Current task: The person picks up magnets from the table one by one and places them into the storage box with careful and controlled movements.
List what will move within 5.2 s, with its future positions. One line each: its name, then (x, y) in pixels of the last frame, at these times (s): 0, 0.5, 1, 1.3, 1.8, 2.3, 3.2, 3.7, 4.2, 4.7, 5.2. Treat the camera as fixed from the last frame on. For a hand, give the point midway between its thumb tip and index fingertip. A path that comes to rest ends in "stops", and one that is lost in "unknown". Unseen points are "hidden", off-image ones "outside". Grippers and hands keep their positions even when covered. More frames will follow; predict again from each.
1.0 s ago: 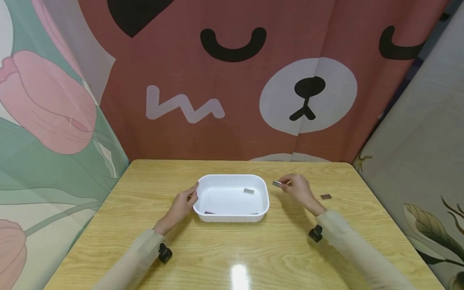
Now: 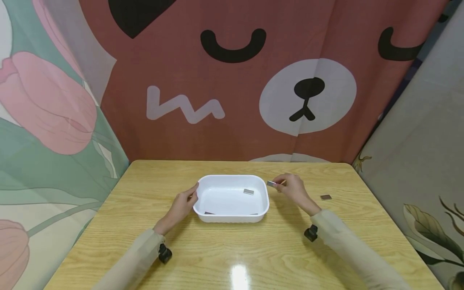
small flat metal magnet: (272, 184) (270, 183) (264, 182) (261, 183) (259, 183) (252, 185) (246, 188) (242, 189) (238, 190) (232, 192) (227, 192)
right hand: (275, 184) (273, 183) (268, 181) (266, 182) (262, 183) (257, 186) (250, 188) (246, 190) (242, 190) (236, 191) (230, 192)

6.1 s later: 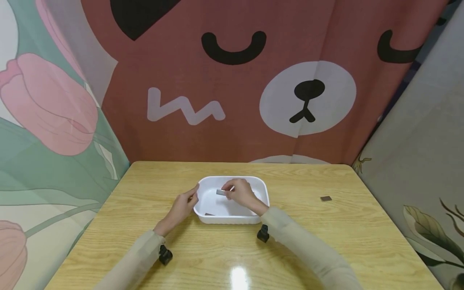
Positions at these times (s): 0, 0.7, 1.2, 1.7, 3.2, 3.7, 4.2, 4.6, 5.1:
small flat metal magnet: (221, 192) (218, 191) (217, 189) (215, 189) (214, 193) stops

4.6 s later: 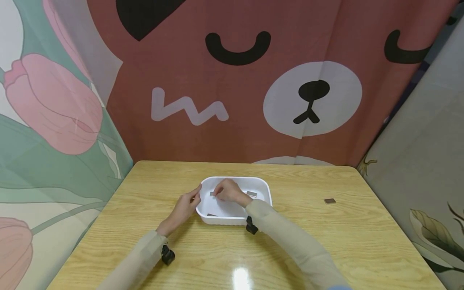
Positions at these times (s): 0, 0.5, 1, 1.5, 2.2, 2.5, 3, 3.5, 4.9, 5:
right hand: (218, 197) (217, 197) (215, 196) (219, 196) (222, 196) (224, 196) (225, 196) (227, 197) (233, 197) (233, 197)

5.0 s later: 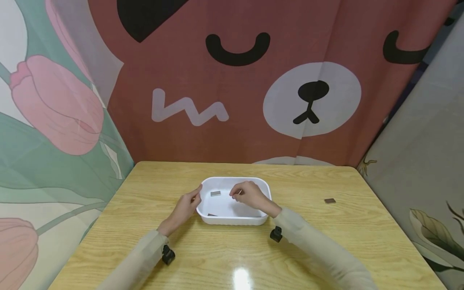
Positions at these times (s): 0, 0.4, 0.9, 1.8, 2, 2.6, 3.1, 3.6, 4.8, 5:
right hand: (234, 196) (235, 197) (239, 196) (245, 193) (247, 193) (251, 193) (256, 193) (259, 192) (267, 190) (268, 190)

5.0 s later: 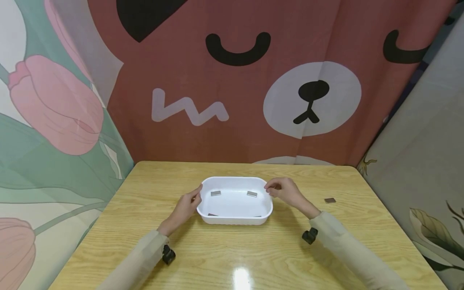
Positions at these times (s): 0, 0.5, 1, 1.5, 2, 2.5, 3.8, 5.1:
right hand: (268, 189) (273, 190) (279, 190) (287, 191) (295, 192) (303, 195) (323, 195) (327, 201)

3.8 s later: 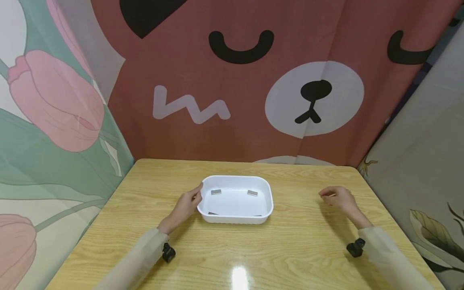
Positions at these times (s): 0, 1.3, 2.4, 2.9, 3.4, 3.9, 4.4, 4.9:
right hand: (323, 195) (328, 201) (327, 203) (332, 205) (333, 206) stops

